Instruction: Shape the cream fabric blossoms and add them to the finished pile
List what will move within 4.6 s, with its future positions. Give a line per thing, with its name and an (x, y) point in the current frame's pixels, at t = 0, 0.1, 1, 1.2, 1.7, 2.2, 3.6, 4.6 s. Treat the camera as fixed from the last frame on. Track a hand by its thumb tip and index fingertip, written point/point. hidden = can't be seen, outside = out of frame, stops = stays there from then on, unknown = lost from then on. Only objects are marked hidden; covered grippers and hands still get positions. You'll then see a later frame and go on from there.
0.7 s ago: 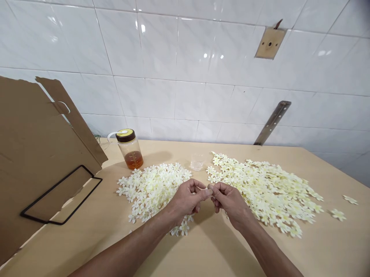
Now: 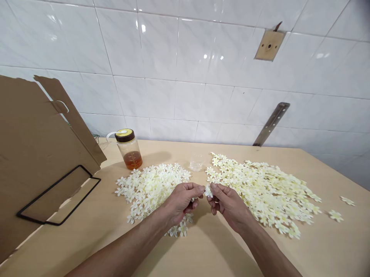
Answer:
right hand: (212, 185)/(210, 197) (211, 188)/(209, 198) (208, 191)/(207, 200) (210, 188)/(209, 196) (209, 190)/(208, 198) (210, 188)/(209, 197) (210, 188)/(208, 193) (210, 188)/(209, 185)

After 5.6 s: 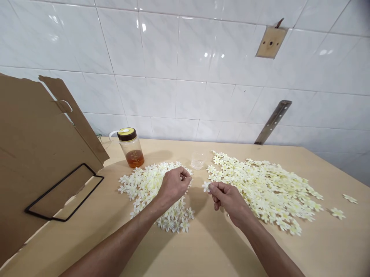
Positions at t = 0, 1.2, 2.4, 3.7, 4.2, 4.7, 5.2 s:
left hand: (190, 178)/(190, 180) (208, 187)/(207, 184) (208, 187)/(208, 196) (207, 186)/(208, 194) (209, 187)/(209, 195) (207, 188)/(206, 194) (201, 184)/(201, 189)
right hand: (209, 186)/(209, 196) (212, 184)/(212, 194) (213, 192)/(209, 195) (211, 190)/(207, 190) (214, 191)/(209, 191) (215, 183)/(216, 190) (210, 189)/(209, 187)

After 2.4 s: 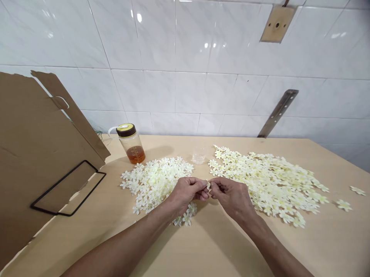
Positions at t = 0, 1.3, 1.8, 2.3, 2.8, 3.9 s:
small stack of cream fabric blossoms: (209, 185) (208, 183) (210, 184) (209, 182) (203, 177) (207, 183)
left hand: (209, 182)/(209, 190) (208, 180)/(209, 188) (210, 181)/(210, 189) (208, 182)/(207, 188) (202, 179)/(202, 184) (206, 178)/(206, 187)
right hand: (214, 186)/(210, 189) (212, 184)/(208, 184) (215, 185)/(210, 185) (216, 177)/(217, 184) (211, 183)/(210, 181) (213, 182)/(208, 188)

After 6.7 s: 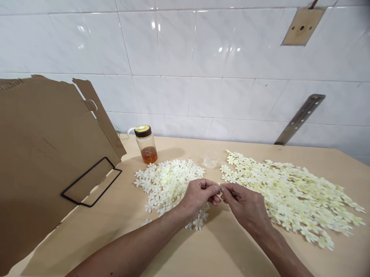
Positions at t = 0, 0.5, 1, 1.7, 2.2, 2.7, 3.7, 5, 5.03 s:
small stack of cream fabric blossoms: (220, 191) (220, 189) (216, 182) (220, 186) (220, 191) (221, 190) stops
cream fabric blossom: hidden hidden (225, 185) (219, 222) stops
left hand: (222, 187)/(221, 191) (221, 185)/(220, 192) (217, 180)/(214, 186) (219, 184)/(218, 189) (221, 184)/(220, 191) (222, 186)/(221, 192) (219, 189)/(219, 193) (221, 184)/(221, 193) (221, 184)/(221, 193)
right hand: (224, 190)/(220, 190) (226, 189)/(221, 194) (229, 182)/(226, 190) (225, 189)/(221, 189) stops

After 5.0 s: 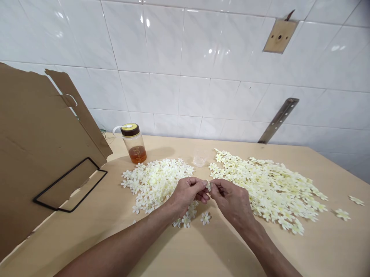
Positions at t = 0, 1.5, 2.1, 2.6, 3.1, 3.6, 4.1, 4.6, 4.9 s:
small stack of cream fabric blossoms: (208, 185) (208, 187) (207, 189) (203, 180) (202, 177) (208, 184) (202, 176) (200, 175) (199, 172)
cream fabric blossom: hidden hidden hidden (214, 181) (202, 194) (202, 194) (202, 194) (202, 194) hidden
left hand: (207, 181)/(208, 190) (209, 186)/(207, 188) (206, 187)/(206, 191) (202, 179)/(201, 182) (201, 175)/(200, 179) (209, 182)/(209, 185) (201, 175)/(199, 176) (199, 174)/(198, 175) (198, 172)/(197, 173)
right hand: (214, 186)/(209, 186) (215, 188)/(209, 189) (214, 189)/(209, 191) (217, 181)/(215, 186) (213, 184)/(211, 182) (213, 184)/(211, 186) (216, 179)/(214, 186) (214, 224)/(219, 237) (203, 208)/(195, 208)

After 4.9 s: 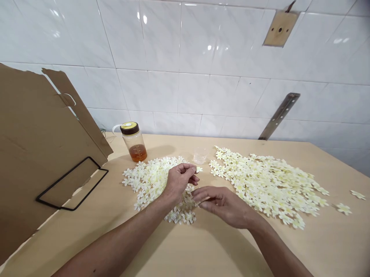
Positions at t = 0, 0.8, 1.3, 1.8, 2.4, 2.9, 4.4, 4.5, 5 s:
small stack of cream fabric blossoms: (199, 169) (197, 166) (196, 165) (198, 168) (205, 180) (207, 182) stops
left hand: (198, 169)/(197, 170) (196, 166)/(194, 166) (195, 165)/(193, 165) (197, 167)/(197, 168) (206, 177)/(206, 177) (208, 180)/(204, 178) (211, 180)/(209, 186) (211, 181)/(209, 186) (211, 184)/(208, 187)
right hand: (204, 204)/(196, 205) (205, 193)/(200, 191) (187, 219)/(178, 218) (203, 193)/(194, 192) (210, 182)/(208, 183) (211, 182)/(208, 183) (215, 183)/(210, 188) (215, 183)/(210, 187) (215, 184)/(212, 190)

